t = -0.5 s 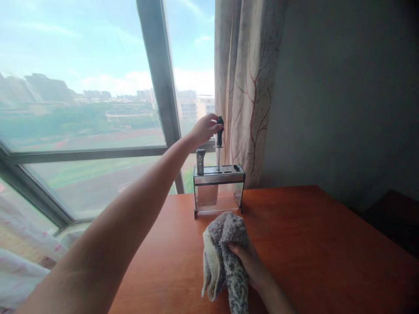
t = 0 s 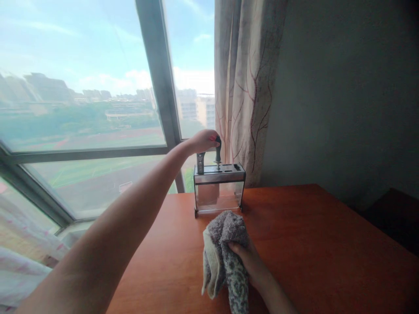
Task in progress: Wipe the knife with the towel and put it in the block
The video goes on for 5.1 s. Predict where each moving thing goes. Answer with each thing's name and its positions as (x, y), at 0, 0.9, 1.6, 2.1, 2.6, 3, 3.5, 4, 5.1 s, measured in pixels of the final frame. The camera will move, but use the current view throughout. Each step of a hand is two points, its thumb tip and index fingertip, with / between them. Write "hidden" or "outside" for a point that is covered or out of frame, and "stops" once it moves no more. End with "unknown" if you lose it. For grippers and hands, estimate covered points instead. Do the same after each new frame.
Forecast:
gray patterned towel: (226, 255) (225, 254) (222, 258) (216, 251) (220, 254) (220, 257) (217, 252) stops
left hand: (219, 145)/(219, 143) (209, 144)/(213, 139) (221, 257)/(224, 239) (209, 249)/(209, 231) (203, 237)/(214, 241) (207, 243)/(204, 228) (198, 231)/(213, 231) (204, 235)/(219, 231) (206, 240)/(217, 235)
right hand: (229, 242)/(228, 236) (230, 241)/(228, 234) (231, 235)/(221, 232) (236, 226)/(226, 226) (235, 235)/(228, 223) (233, 234)/(233, 222) (216, 288)/(206, 248) (223, 257)/(220, 236) (225, 264)/(220, 243)

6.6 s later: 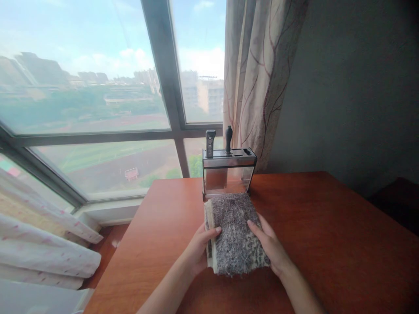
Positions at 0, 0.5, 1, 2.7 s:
black-handled knife: (228, 147) (228, 147) (228, 147) (270, 149)
gray patterned towel: (234, 235) (273, 225) (269, 230) (282, 234)
clear and steel knife block: (228, 173) (228, 173) (228, 173) (267, 174)
gray-handled cleaver: (211, 160) (211, 160) (211, 160) (254, 159)
left hand: (223, 231)/(223, 220) (226, 232)/(226, 218) (223, 228)/(222, 218) (247, 204)/(241, 182)
right hand: (251, 220)/(247, 210) (284, 213)/(283, 206) (280, 218)/(278, 209) (275, 201)/(280, 187)

